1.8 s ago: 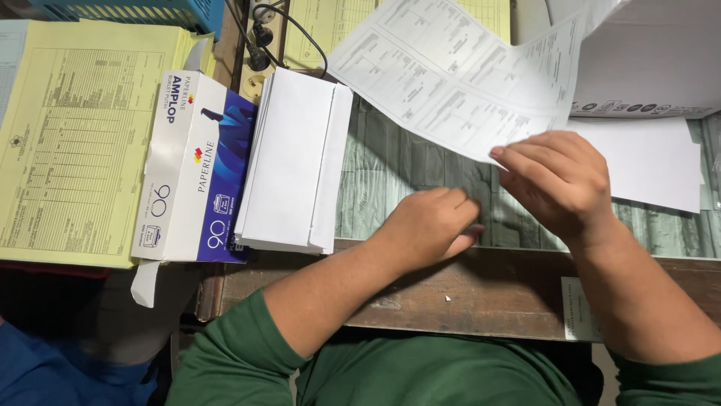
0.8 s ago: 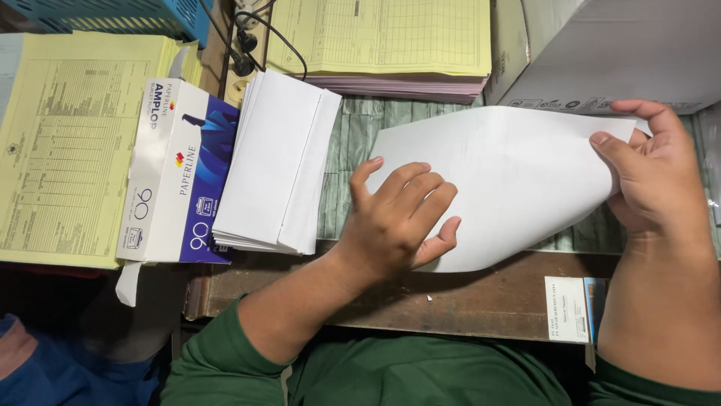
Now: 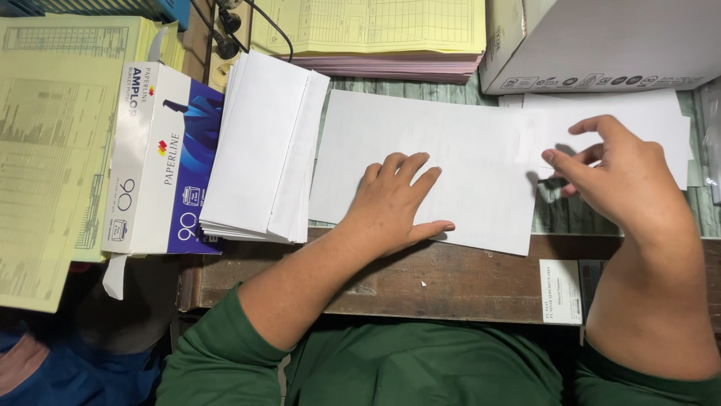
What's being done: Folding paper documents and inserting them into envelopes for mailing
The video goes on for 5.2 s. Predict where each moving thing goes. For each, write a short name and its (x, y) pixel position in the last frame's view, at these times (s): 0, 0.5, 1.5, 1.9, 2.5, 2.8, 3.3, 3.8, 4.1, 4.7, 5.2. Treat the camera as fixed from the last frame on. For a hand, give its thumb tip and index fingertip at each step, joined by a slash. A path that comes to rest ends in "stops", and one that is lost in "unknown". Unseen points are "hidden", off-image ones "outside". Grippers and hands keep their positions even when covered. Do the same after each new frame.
white printed paper form: (428, 169) (430, 173) (420, 179) (415, 181) (411, 181) stops
left hand: (451, 228)/(435, 171) (450, 229)/(438, 172) (426, 200)/(428, 163) (429, 215)/(428, 169) (423, 214)/(424, 167) (424, 216)/(425, 166) stops
right hand: (547, 154)/(569, 134) (527, 180)/(547, 142) (459, 212)/(448, 193) (451, 205)/(446, 178) (451, 214)/(452, 158) (464, 218)/(463, 158) (472, 221)/(465, 158) (471, 220)/(465, 156) (471, 220)/(467, 155) (471, 220)/(466, 156) (460, 182)/(469, 128)

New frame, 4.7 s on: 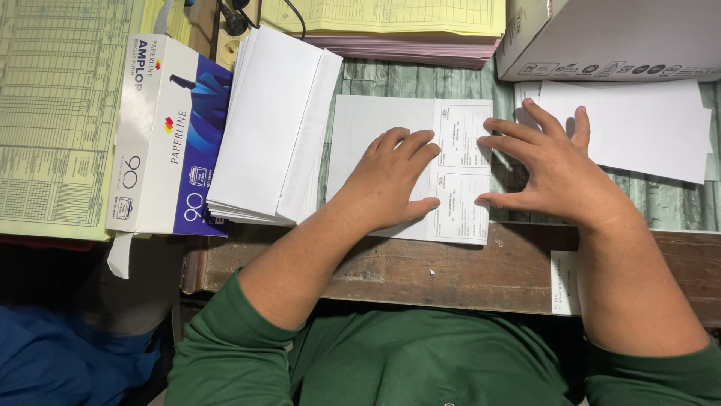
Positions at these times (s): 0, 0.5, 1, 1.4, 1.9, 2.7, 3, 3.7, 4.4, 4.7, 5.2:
white printed paper form: (419, 169) (419, 167) (416, 167) (419, 167) (417, 167) (416, 168) (419, 158) (467, 71) (481, 171) (460, 164) (447, 163)
left hand: (435, 203)/(437, 149) (437, 202)/(436, 146) (435, 203)/(434, 147) (436, 203)/(435, 146) (435, 201)/(431, 150) (436, 198)/(432, 138) (445, 198)/(437, 118) (457, 171)/(392, 83) (447, 198)/(449, 159) (432, 191)/(436, 143) (427, 187)/(433, 139)
right hand: (483, 208)/(479, 142) (473, 169)/(483, 113) (487, 286)/(482, 222) (510, 211)/(492, 171) (490, 161)/(481, 119) (468, 184)/(469, 126) (484, 160)/(508, 93) (567, 120)/(577, 109) (549, 149)/(525, 157) (488, 169)/(479, 122) (485, 174)/(463, 149)

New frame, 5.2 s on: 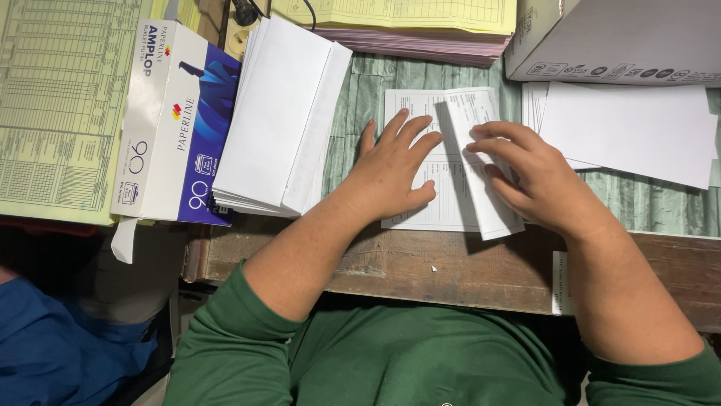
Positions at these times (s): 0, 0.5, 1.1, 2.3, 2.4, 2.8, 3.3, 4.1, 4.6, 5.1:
white printed paper form: (453, 161) (444, 160) (438, 159) (437, 159) (438, 159) (436, 161) (435, 161) (436, 158) (459, 132) (447, 135)
left hand: (432, 185)/(439, 137) (433, 178)/(435, 116) (437, 193)/(435, 128) (445, 202)/(434, 125) (444, 203)/(433, 126) (444, 203)/(434, 125) (443, 204)/(433, 124) (444, 201)/(435, 125) (459, 179)/(446, 103) (394, 86)/(384, 91)
right hand: (490, 173)/(470, 147) (460, 181)/(468, 140) (475, 195)/(481, 129) (482, 204)/(479, 131) (480, 203)/(480, 129) (473, 156)/(481, 103) (502, 297)/(479, 268) (474, 163)/(493, 107) (493, 145)/(516, 95) (488, 149)/(493, 151)

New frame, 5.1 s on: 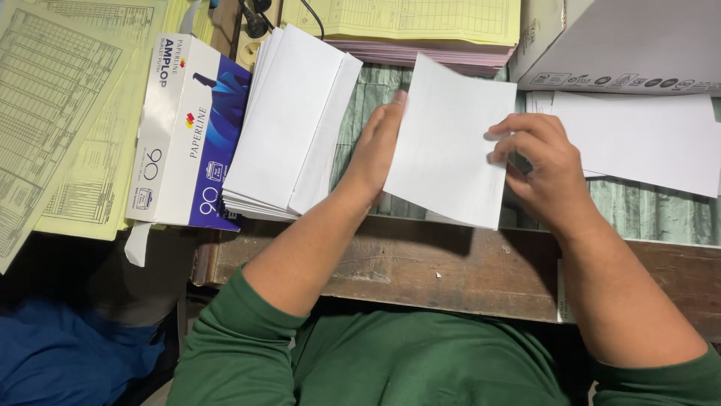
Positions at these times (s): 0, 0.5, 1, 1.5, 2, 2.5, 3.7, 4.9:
white printed paper form: (451, 143) (448, 161) (443, 160) (443, 162) (461, 164) (456, 168) stops
left hand: (398, 96)/(389, 100) (409, 148)/(395, 115) (427, 162)/(402, 118) (408, 152)/(404, 126) (458, 180)/(463, 155) (443, 195)/(458, 150) (451, 204)/(455, 154) (436, 340)/(425, 262)
right hand: (491, 157)/(496, 159) (498, 167)/(486, 161) (471, 187)/(472, 162) (464, 200)/(468, 159) (475, 202)/(482, 164) (483, 184)/(480, 143) (473, 172)/(475, 137) (439, 151)/(430, 108)

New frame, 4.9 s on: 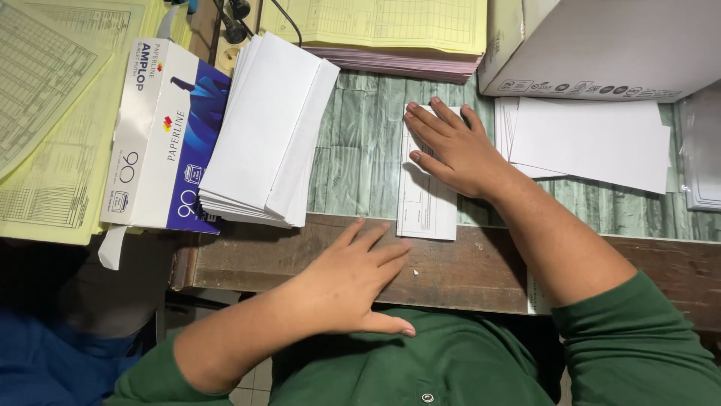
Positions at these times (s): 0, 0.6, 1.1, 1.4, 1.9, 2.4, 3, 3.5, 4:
white printed paper form: (430, 174) (434, 174) (446, 158) (443, 156) (424, 126) stops
white envelope with blue-patterned flap strip: (587, 143) (587, 143) (587, 143) (588, 131) (543, 119) (489, 160) (499, 187) (485, 158) (454, 123)
left hand: (412, 335)/(401, 261) (448, 205)/(418, 161) (458, 201)/(446, 145) (454, 201)/(447, 160) (452, 230)/(459, 150) (437, 183)/(435, 168) (434, 193)/(439, 197) (355, 121)/(454, 150) (411, 153)/(414, 139)
right hand: (414, 154)/(405, 114) (470, 148)/(460, 124) (567, 192)/(574, 120) (593, 171)/(577, 150) (565, 125)/(590, 89) (504, 160)/(504, 122) (567, 138)/(537, 111) (552, 141)/(544, 98) (589, 145)/(545, 114)

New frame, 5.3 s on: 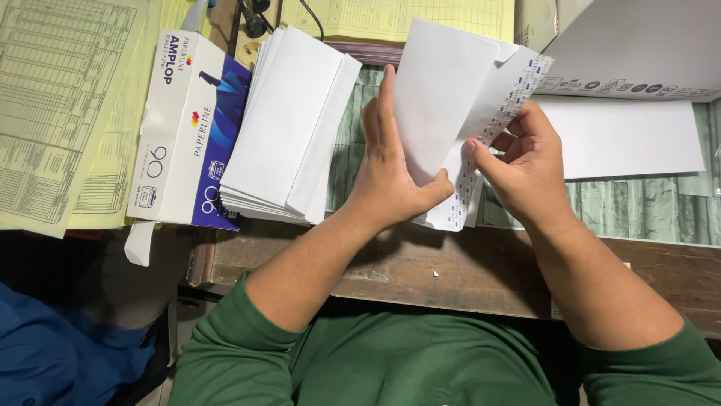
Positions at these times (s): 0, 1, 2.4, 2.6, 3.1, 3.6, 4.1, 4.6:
white printed paper form: (459, 126) (459, 126) (490, 221) (478, 187) (470, 218) (498, 202) (502, 194) (510, 197)
white envelope with blue-patterned flap strip: (456, 118) (466, 121) (429, 111) (409, 110) (429, 109) (423, 107) (428, 108) (431, 108)
left hand: (446, 177)/(387, 72) (445, 183)/(408, 81) (417, 128)/(375, 72) (409, 131)/(357, 67) (427, 132)/(372, 72) (427, 130)/(369, 70) (432, 131)/(375, 72) (434, 133)/(377, 72)
right hand: (470, 140)/(487, 115) (461, 143)/(475, 123) (497, 196)/(493, 180) (515, 198)/(526, 189) (471, 250)/(464, 186) (490, 233)/(501, 182) (494, 225)/(506, 169) (498, 224)/(503, 160)

